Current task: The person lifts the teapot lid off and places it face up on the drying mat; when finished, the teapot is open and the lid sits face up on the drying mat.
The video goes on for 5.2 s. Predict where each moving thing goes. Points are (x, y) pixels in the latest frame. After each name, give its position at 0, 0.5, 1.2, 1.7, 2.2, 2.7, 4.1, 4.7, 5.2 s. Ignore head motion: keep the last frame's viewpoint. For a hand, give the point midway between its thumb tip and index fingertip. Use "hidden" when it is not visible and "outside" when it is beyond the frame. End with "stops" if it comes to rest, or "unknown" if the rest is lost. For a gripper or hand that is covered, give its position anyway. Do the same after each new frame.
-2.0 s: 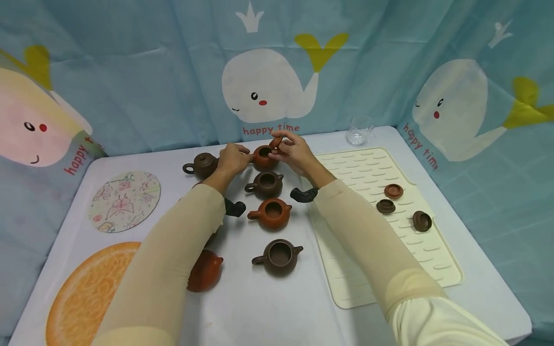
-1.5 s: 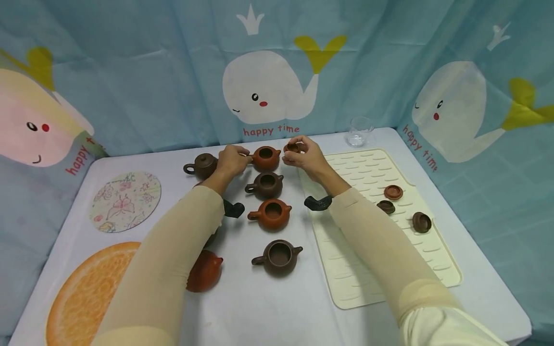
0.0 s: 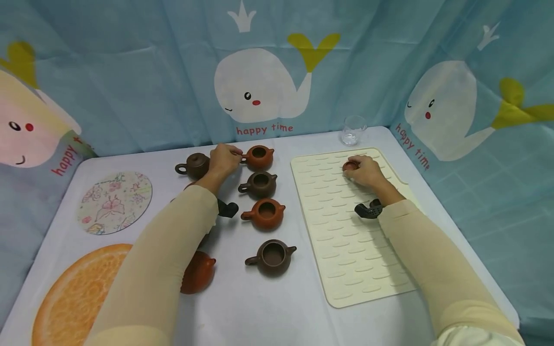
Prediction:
large red clay teapot lid: (194, 267) (194, 267) (194, 267) (194, 267) (194, 267) (194, 267) (186, 268) (189, 260) (200, 249)
left hand: (234, 154) (232, 152) (197, 181) (149, 244) (149, 270) (162, 272) stops
right hand: (343, 164) (347, 162) (339, 173) (312, 195) (272, 220) (229, 238) (169, 272) (182, 259) (199, 247)

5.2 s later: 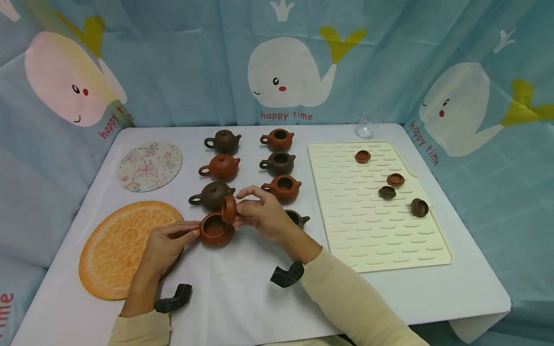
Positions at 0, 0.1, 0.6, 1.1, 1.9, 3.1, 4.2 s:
large red clay teapot lid: (229, 209) (233, 207) (257, 207) (291, 199) (357, 202) (387, 208) (381, 208)
left hand: (192, 229) (192, 229) (192, 229) (192, 229) (192, 228) (192, 228) (185, 219)
right hand: (230, 204) (233, 199) (255, 205) (282, 199) (350, 201) (381, 205) (384, 191)

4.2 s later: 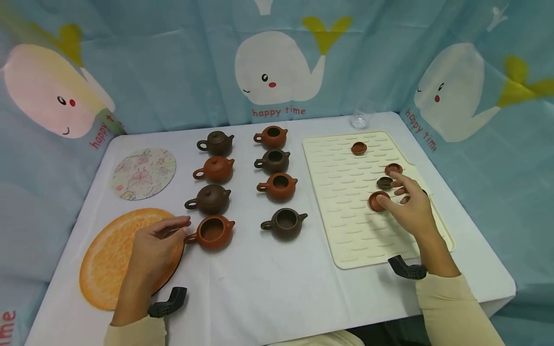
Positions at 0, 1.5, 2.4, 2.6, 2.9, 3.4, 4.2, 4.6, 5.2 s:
dark brown clay teapot lid: (211, 195) (211, 195) (211, 195) (208, 196) (208, 196) (208, 195) (238, 163) (262, 165) (320, 170)
left hand: (180, 225) (187, 200) stops
right hand: (381, 184) (252, 167) (192, 187) (191, 192) (197, 196) (197, 192) (234, 157) (261, 159) (307, 167)

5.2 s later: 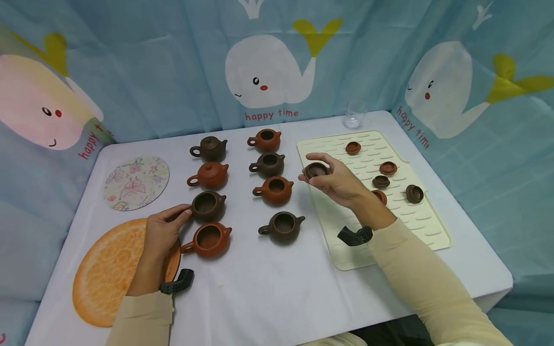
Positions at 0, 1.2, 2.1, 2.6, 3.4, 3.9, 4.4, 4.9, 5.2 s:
dark brown clay teapot lid: (316, 171) (356, 172) stops
red clay teapot lid: (210, 170) (210, 170) (210, 170) (210, 170) (210, 170) (207, 171) (207, 167) (217, 145) (233, 138)
left hand: (182, 208) (182, 207) (177, 203) (171, 176) (187, 178) stops
right hand: (303, 169) (348, 171) (343, 156) (285, 148) (199, 162) (197, 170) (201, 166) (213, 139) (228, 134)

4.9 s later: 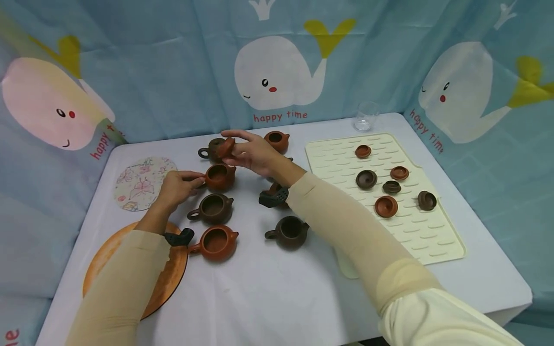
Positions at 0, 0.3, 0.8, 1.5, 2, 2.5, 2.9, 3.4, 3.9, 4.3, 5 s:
red clay teapot lid: (225, 148) (241, 142) (286, 141) (339, 151) (339, 159) (340, 164) stops
left hand: (195, 178) (196, 178) (196, 178) (197, 177) (196, 177) (196, 177) (196, 176) (188, 159) (186, 142) (190, 144) (198, 149)
right hand: (221, 143) (236, 137) (278, 137) (331, 152) (331, 160) (330, 154) (330, 142) (305, 128) (255, 120) (223, 129) (204, 136)

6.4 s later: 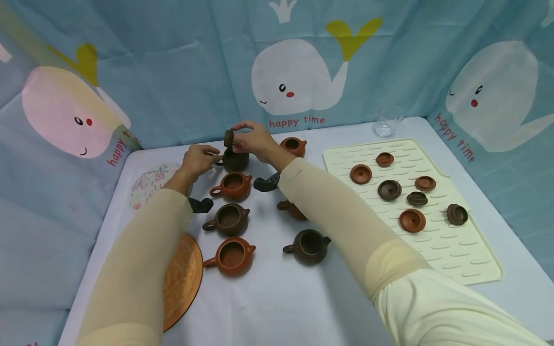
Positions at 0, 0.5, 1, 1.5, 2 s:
dark brown clay teapot lid: (229, 138) (245, 138) (271, 137) (341, 156) (373, 196)
right hand: (224, 133) (236, 130) (264, 133) (333, 155) (367, 194)

